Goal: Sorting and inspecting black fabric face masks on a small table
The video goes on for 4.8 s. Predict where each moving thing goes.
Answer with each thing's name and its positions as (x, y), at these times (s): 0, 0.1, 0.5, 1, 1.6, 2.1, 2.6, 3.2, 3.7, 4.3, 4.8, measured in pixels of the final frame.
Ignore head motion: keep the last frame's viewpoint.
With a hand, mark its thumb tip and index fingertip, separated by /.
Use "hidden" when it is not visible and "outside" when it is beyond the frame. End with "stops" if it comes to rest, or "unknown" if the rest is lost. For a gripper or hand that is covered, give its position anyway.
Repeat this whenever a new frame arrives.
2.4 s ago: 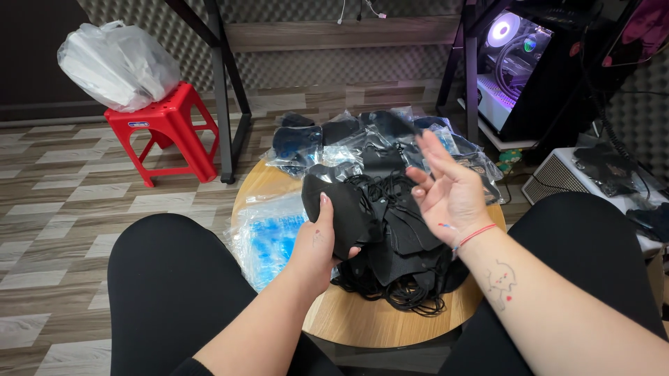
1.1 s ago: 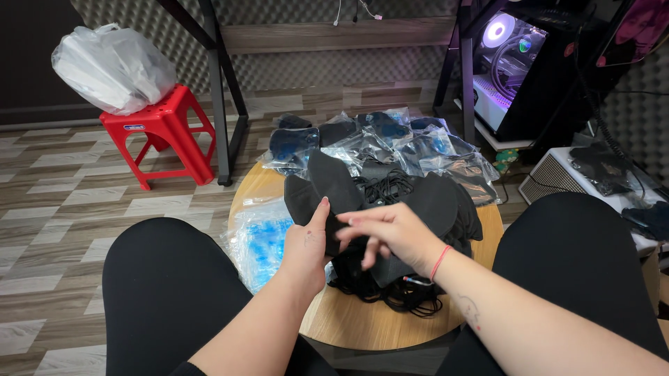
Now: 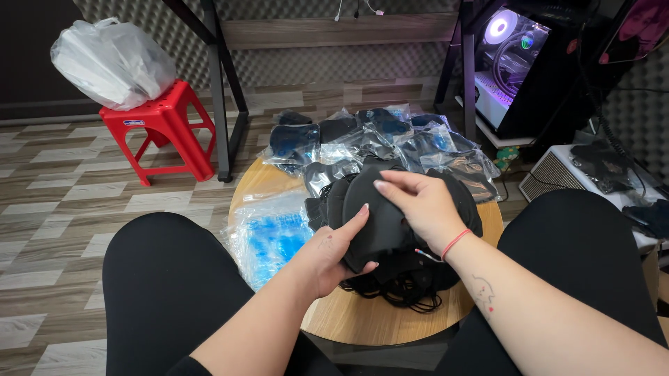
stack of black face masks: (345, 217) (348, 218) (364, 226) (362, 220) (358, 210) (359, 211) (359, 209) (339, 200) (328, 200) (326, 199) (317, 195)
black face mask: hidden hidden hidden hidden hidden hidden hidden hidden (436, 197) (433, 182) (439, 161)
left hand: (376, 200)/(363, 226) (377, 203)/(366, 224) (383, 213)/(375, 225) (373, 214)/(373, 233) (361, 221)/(352, 219) (364, 219)/(354, 221) (365, 217)/(355, 223) (331, 186)/(338, 213) (315, 189)/(321, 210) (315, 188)/(319, 207) (309, 183)/(313, 202)
right hand: (379, 184)/(384, 173) (372, 190)/(374, 178) (370, 198)/(366, 183) (368, 198)/(368, 187) (353, 207)/(359, 181) (353, 207)/(358, 182) (354, 206)/(359, 182) (377, 196)/(375, 184) (431, 206)/(460, 185) (444, 175)/(464, 170) (462, 136)/(464, 135)

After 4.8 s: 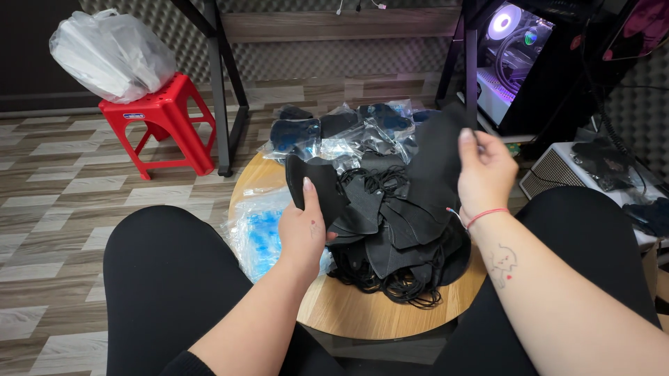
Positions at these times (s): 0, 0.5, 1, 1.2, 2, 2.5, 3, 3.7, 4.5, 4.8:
stack of black face masks: (317, 191) (352, 204) (318, 196) (332, 200) (359, 217) (358, 216) (357, 208) (332, 201) stops
black face mask: (439, 157) (399, 230) (363, 191) (375, 199) (367, 217) hidden hidden hidden hidden hidden
left hand: (309, 178)/(313, 198) (364, 199)/(362, 225) (330, 185)/(336, 212) (345, 186)/(352, 213) (371, 199)/(373, 219) (372, 209)/(374, 230) (365, 199)/(366, 234) (314, 177)/(324, 213) (313, 181)/(321, 218) (314, 182)/(323, 218)
right hand: (462, 132)/(465, 131) (380, 200)/(381, 195) (379, 180)/(386, 176) (390, 172)/(395, 161) (367, 194)/(362, 180) (352, 200)/(342, 173) (368, 191)/(361, 169) (418, 205)/(450, 184) (427, 201)/(444, 189) (439, 190)/(453, 177)

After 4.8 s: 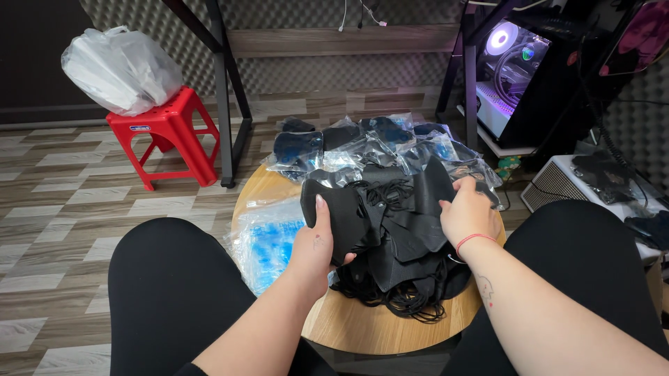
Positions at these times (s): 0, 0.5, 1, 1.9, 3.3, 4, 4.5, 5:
stack of black face masks: (337, 216) (339, 217) (350, 215) (361, 228) (359, 227) (336, 209) (341, 211) (341, 212)
black face mask: (434, 190) (431, 184) (392, 223) (372, 229) hidden hidden hidden hidden
black face mask: hidden hidden hidden hidden hidden hidden (427, 207) (414, 212)
left hand: (319, 194)/(327, 230) (323, 195)/(329, 233) (366, 203)/(362, 229) (371, 203)/(372, 228) (377, 224)/(375, 252) (323, 187)/(335, 225) (331, 190)/(342, 224) (332, 194)/(344, 227)
right hand: (443, 202)/(456, 190) (450, 156)/(460, 156) (387, 197)/(392, 184) (377, 201)/(369, 189) (357, 214)/(346, 201) (386, 203)/(397, 189) (422, 229)/(453, 204) (418, 230)/(426, 218)

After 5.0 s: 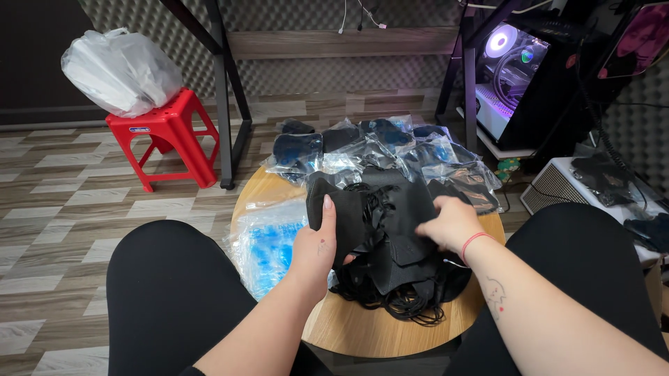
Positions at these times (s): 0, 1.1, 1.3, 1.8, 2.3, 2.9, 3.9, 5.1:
stack of black face masks: (340, 214) (352, 220) (339, 216) (360, 232) (362, 231) (359, 216) stops
black face mask: (413, 214) (398, 208) (382, 205) (370, 232) (371, 231) hidden hidden hidden
left hand: (330, 196)/(343, 230) (375, 207)/(368, 230) (359, 204)/(356, 230) (378, 212)/(375, 231) (379, 219)/(375, 233) (365, 224)/(356, 227) (365, 224)/(356, 236) (367, 220)/(364, 234)
right hand: (417, 232)/(425, 220) (390, 179)/(396, 179) (401, 185)/(409, 175) (375, 209)/(371, 196) (375, 206)/(371, 196) (346, 212)/(359, 189) stops

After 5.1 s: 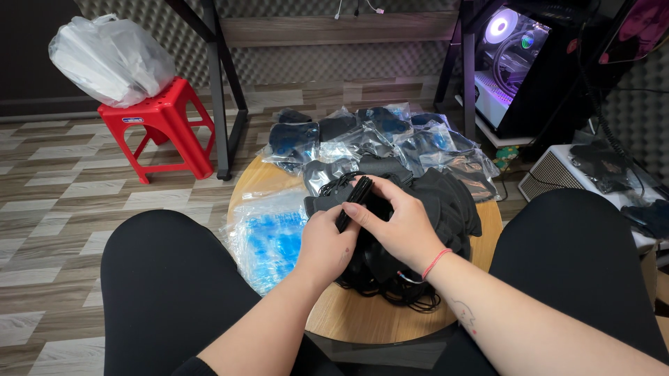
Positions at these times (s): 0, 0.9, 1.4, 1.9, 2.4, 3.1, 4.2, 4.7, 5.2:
stack of black face masks: (355, 204) (325, 200) (331, 200) (319, 199) (352, 204) (335, 206) (357, 218) (358, 214) (354, 207)
black face mask: hidden (414, 212) (412, 199) (414, 183) (393, 230) (370, 206) (366, 219) hidden hidden
left hand: (364, 210)/(360, 224) (321, 185)/(326, 210) (326, 189)/(328, 212) (315, 185)/(320, 207) (368, 205)/(363, 229) (354, 186)/(360, 217) (372, 207)/(370, 220) (372, 225)/(369, 242) (367, 202)/(365, 240)
right hand: (345, 206)/(356, 177) (409, 226)/(441, 218) (424, 209)/(434, 207) (440, 152)/(437, 149) (379, 201)/(377, 199) (380, 183)/(378, 175) (373, 192)/(363, 185) (347, 209)/(340, 195) (364, 197)/(354, 168)

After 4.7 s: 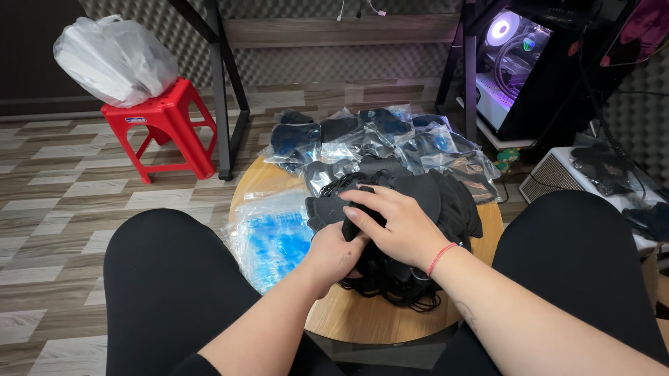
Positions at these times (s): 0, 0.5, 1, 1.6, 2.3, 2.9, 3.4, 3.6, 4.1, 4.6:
stack of black face masks: (361, 215) (356, 208) (335, 202) (337, 205) (342, 215) (346, 211) (351, 218) (362, 223) (367, 225) (360, 218)
black face mask: hidden hidden hidden (415, 204) (430, 166) (382, 215) (377, 220) (375, 223) (374, 225) hidden
left hand: (374, 226)/(371, 243) (369, 203)/(367, 241) (319, 178)/(325, 218) (321, 183)/(322, 222) (332, 183)/(336, 223) (365, 192)/(368, 222) (375, 195)/(374, 223) (381, 204)/(379, 226) (388, 218)/(379, 228) (382, 222)/(375, 235)
right hand: (350, 210)/(342, 196) (367, 198)/(357, 169) (392, 182)/(395, 184) (416, 223)/(445, 206) (454, 135)/(458, 141) (383, 177)/(385, 164) (378, 188)/(377, 176) (376, 193)/(373, 181) (375, 199)/(371, 189) (353, 205)/(347, 174)

